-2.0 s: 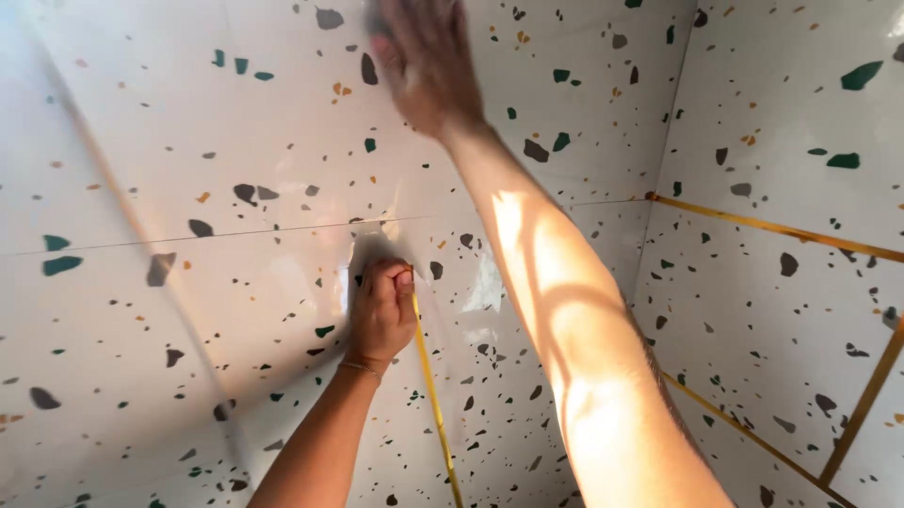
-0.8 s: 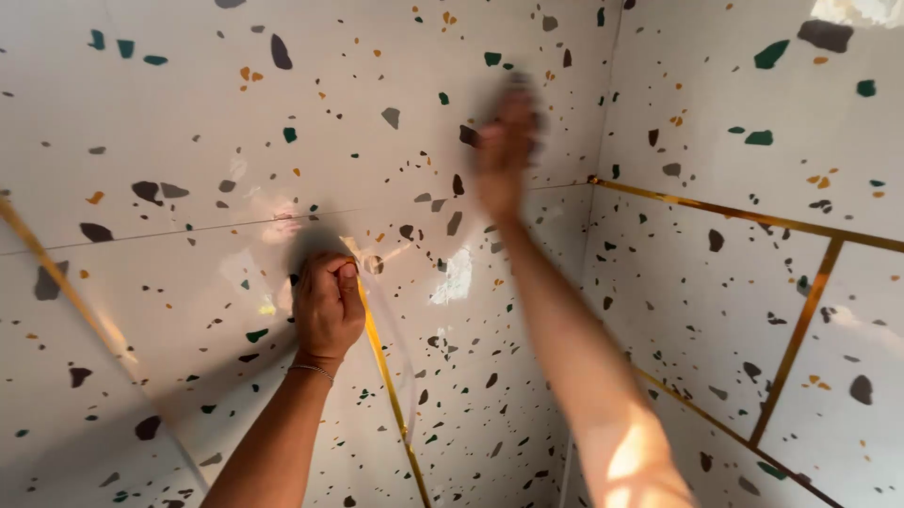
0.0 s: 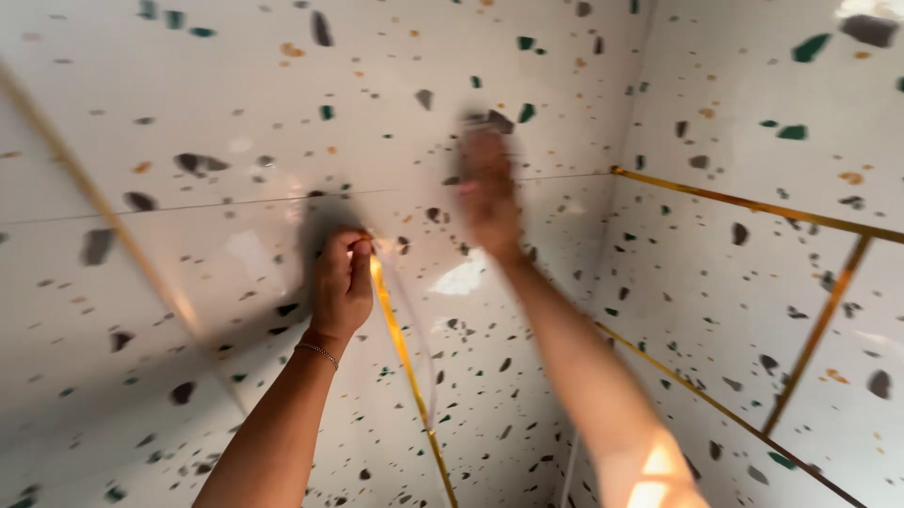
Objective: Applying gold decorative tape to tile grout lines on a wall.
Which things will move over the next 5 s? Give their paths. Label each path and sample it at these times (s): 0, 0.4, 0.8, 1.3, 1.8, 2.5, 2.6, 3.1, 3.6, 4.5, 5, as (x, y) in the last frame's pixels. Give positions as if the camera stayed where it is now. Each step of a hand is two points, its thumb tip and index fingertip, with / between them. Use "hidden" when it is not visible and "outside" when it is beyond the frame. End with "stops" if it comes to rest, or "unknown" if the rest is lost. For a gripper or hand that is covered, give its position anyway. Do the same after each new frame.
gray and blue cloth: (484, 141) (400, 7) (295, 135) (299, 142) (348, 168) (421, 162) (485, 157) (585, 151) (531, 164) (510, 291) (527, 251)
gold tape strip with white backing: (410, 370) (376, 374) (376, 389) (368, 392) (378, 397) (459, 371) (461, 371) (462, 354) (465, 347) (472, 349) (470, 338)
left hand: (366, 244)/(367, 244) (346, 265)/(347, 263) (335, 273)/(336, 272) (331, 272)/(329, 271) (327, 267)/(328, 265) (398, 232)/(397, 228) (419, 224)/(417, 223) (440, 214)/(435, 216) (433, 208)/(431, 208) stops
right hand: (466, 199)/(492, 147) (350, 16)/outside (305, 196)/(280, 141) (290, 220)/(276, 159) (328, 218)/(359, 157) (412, 217)/(415, 170) (465, 196)/(470, 153) (572, 172)/(591, 137) (508, 187)/(509, 150) (489, 307)/(490, 275) (504, 257)/(497, 250)

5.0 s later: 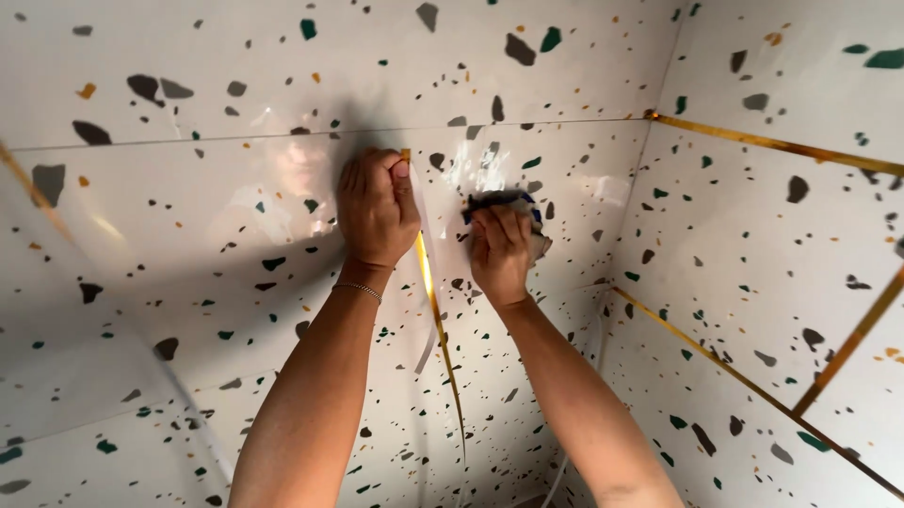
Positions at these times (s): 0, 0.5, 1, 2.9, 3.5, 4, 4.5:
gray and blue cloth: (508, 217) (504, 304) (487, 307) (459, 299) (494, 269) (485, 251) (476, 242)
gold tape strip with white backing: (436, 313) (443, 330) (440, 331) (436, 350) (478, 345) (472, 334) (461, 317)
left hand: (400, 162)/(399, 163) (400, 162)/(399, 162) (402, 163)/(400, 162) (423, 167)/(418, 171) (479, 175)/(477, 175) (472, 168)/(470, 169) (452, 125)/(448, 123)
right hand: (484, 223)/(475, 215) (485, 311)/(475, 301) (470, 306)/(465, 306) (454, 303)/(442, 297) (503, 190)/(492, 183) (482, 168)/(475, 168) (473, 165)/(465, 169)

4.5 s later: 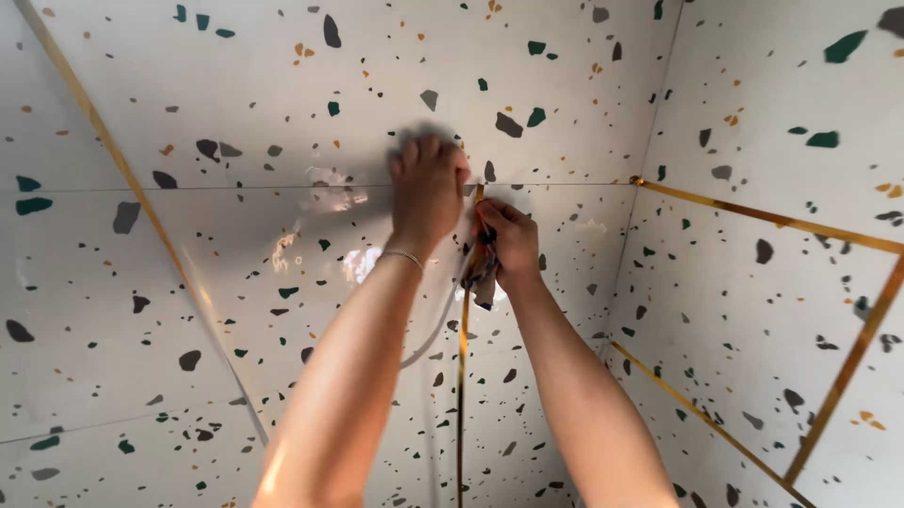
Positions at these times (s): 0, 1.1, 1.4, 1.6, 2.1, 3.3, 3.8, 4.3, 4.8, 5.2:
gray and blue cloth: (482, 272) (481, 261) (478, 261) (478, 260) (477, 261) (483, 345) (474, 357) (475, 360) (478, 372) (490, 395)
gold tape strip with white backing: (463, 341) (465, 333) (464, 333) (465, 335) (458, 338) (474, 341) (469, 332) (468, 330) (470, 336) (482, 328)
left hand: (464, 168)/(461, 166) (472, 168)/(461, 165) (477, 170)/(459, 166) (476, 169)/(460, 166) (481, 174)/(461, 165) (480, 175)/(457, 160) (483, 184)/(458, 164) (486, 211)/(463, 168) (485, 220)/(467, 154) (487, 228)/(470, 155)
right hand: (482, 204)/(476, 207) (482, 194)/(478, 198) (482, 193)/(477, 197) (483, 193)/(478, 198) (485, 194)/(479, 199) (479, 280)/(472, 288) (470, 291)/(463, 302) (469, 293)/(462, 304) (471, 308)/(463, 317) (480, 331)/(474, 340)

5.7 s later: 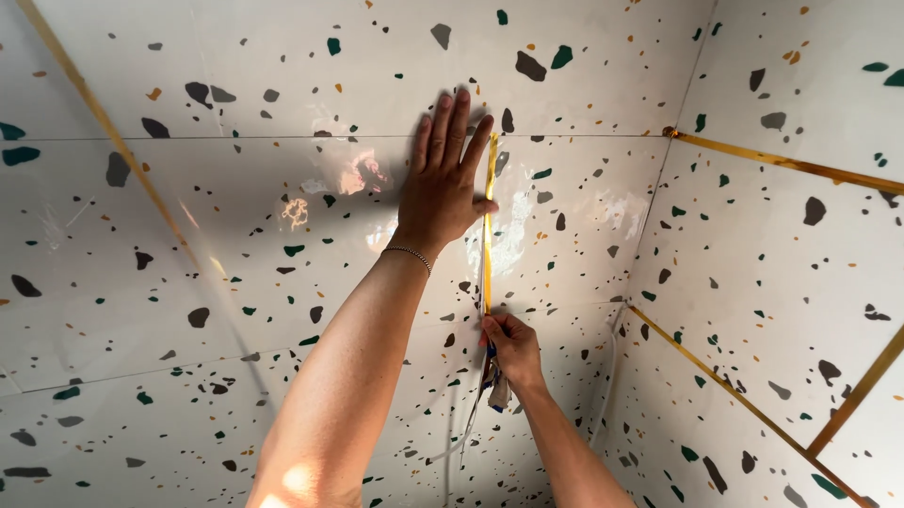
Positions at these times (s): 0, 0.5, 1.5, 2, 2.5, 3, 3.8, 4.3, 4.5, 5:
gray and blue cloth: (494, 380) (491, 395) (497, 415) (492, 424) (494, 443) (500, 463) (504, 492) (502, 498) (500, 501) outside
gold tape strip with white backing: (487, 299) (482, 306) (489, 314) (483, 318) (485, 318) (479, 322) stops
left hand: (501, 207)/(488, 114) (501, 215)/(490, 116) (500, 228)/(493, 125) (502, 237)/(499, 138) (498, 251)/(503, 158) (486, 277)/(499, 196) (492, 293)/(498, 216) (486, 307)/(497, 237) stops
right hand: (485, 317)/(479, 327) (480, 330)/(473, 342) (489, 354)/(482, 367) (478, 363)/(473, 375) (480, 379)/(474, 390) (476, 402)/(471, 414) (476, 431)/(474, 446) (473, 436)/(473, 452) (472, 437)/(472, 452) (475, 445)/(473, 456)

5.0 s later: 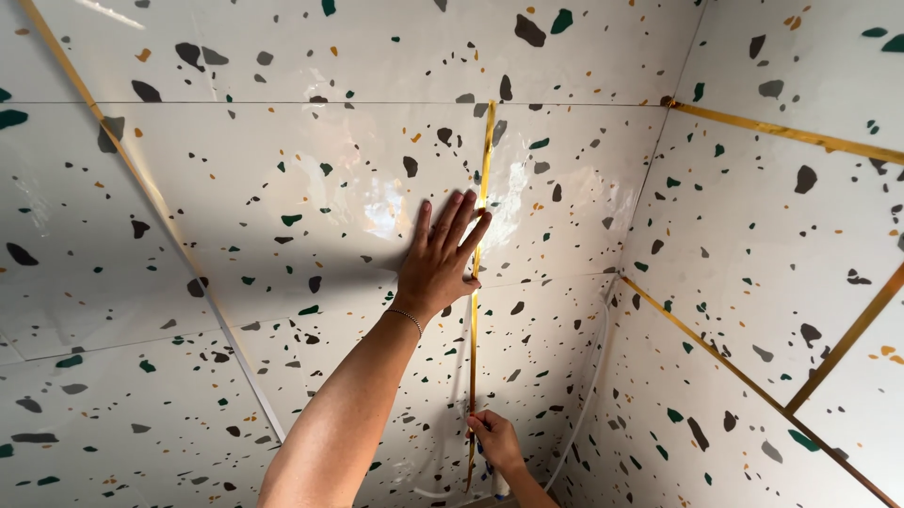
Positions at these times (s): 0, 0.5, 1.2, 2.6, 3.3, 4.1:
gray and blue cloth: (497, 476) (510, 420) (477, 173) (484, 160) (479, 195) (480, 233)
gold tape strip with white backing: (475, 299) (471, 287) (472, 259) (477, 249) (474, 250) (481, 254)
left hand: (477, 282)/(488, 211) (477, 277)/(481, 205) (419, 180)/(416, 145) stops
right hand: (469, 413)/(467, 424) (527, 388)/(524, 383) (479, 162)/(474, 157) (490, 164)/(479, 164) (485, 185)/(476, 185) (497, 230)/(476, 226)

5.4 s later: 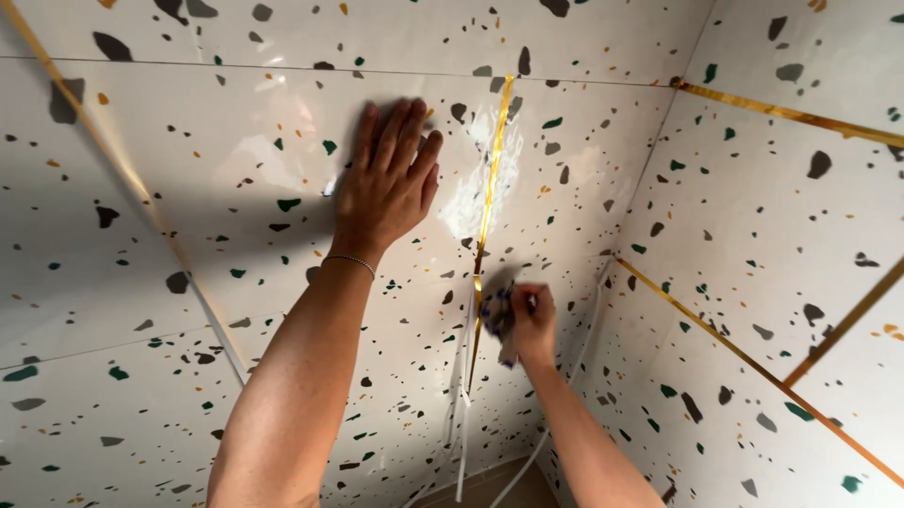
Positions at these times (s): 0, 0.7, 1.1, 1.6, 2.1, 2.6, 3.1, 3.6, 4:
gray and blue cloth: (501, 320) outside outside outside outside outside (565, 397) (476, 368) (492, 369)
gold tape strip with white backing: (480, 254) (480, 254) (480, 254) (480, 254) (480, 254) (480, 254) (480, 254) (454, 263) (464, 272)
small black-handled scissors: hidden hidden outside outside outside outside (578, 340) (525, 286) (529, 293)
left hand: (437, 166)/(432, 133) outside outside outside outside outside (575, 329)/(570, 327) (467, 295)/(452, 295) (482, 299)/(474, 308)
right hand: (516, 295)/(516, 289) outside outside outside outside outside (589, 366)/(581, 327) (533, 317)/(523, 293) (536, 317)/(524, 299)

